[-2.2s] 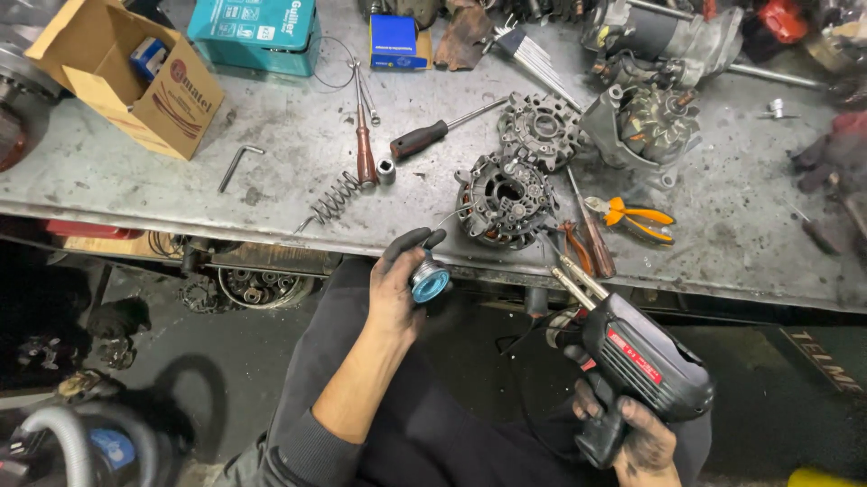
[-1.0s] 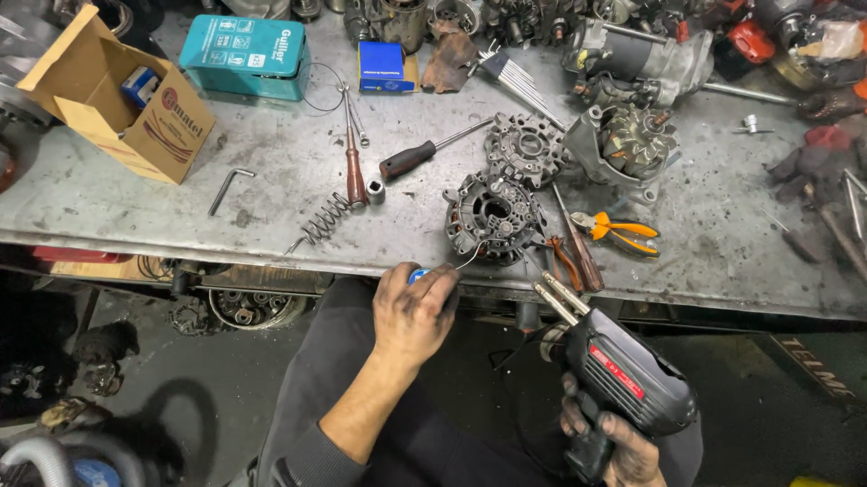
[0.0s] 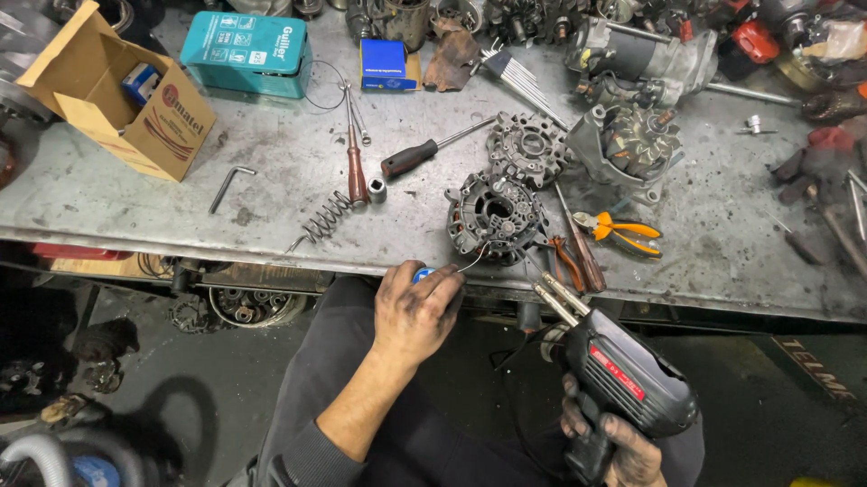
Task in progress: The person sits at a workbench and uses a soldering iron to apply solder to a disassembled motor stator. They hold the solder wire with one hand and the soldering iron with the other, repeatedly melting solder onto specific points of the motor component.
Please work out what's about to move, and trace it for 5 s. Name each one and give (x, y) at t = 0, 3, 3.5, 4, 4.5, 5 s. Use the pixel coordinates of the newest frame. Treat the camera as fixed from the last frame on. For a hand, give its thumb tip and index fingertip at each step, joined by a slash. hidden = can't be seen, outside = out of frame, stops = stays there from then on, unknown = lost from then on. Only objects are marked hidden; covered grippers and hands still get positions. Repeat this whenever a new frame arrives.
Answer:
blue spool of solder wire: (424, 277) (430, 272) (430, 273) (433, 273) (440, 269) (446, 269)

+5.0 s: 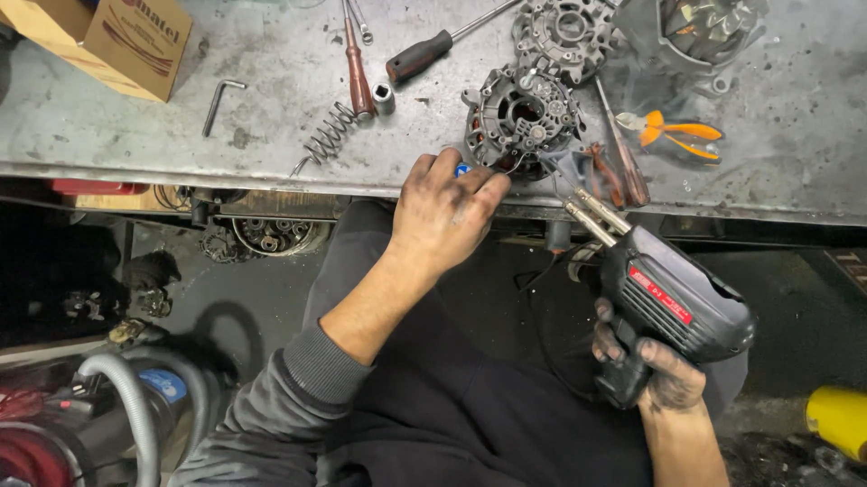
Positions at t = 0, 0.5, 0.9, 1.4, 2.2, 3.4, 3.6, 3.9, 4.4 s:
blue spool of solder wire: (463, 173) (460, 171) (461, 171) (460, 171) (463, 173) (465, 174) (467, 172) (466, 172) (424, 206)
black soldering gun with red label: (662, 296) (664, 298) (664, 300) (667, 299) (667, 301) (670, 304) (670, 303) (669, 303) (697, 300)
left hand: (485, 198)/(496, 184) (483, 198)/(495, 181) (483, 199)/(495, 184) (483, 203)/(497, 182) (486, 219)/(501, 180) (489, 217)/(504, 183) (490, 218)/(505, 180) (490, 217)/(504, 178) (419, 162)/(423, 158)
right hand: (647, 353)/(627, 277) (648, 354)/(627, 279) (648, 356)/(628, 278) (652, 357)/(631, 279) (652, 358)/(635, 282) (654, 360)/(634, 281) (654, 359)/(635, 280) (655, 358)/(637, 279) (690, 365)/(651, 292)

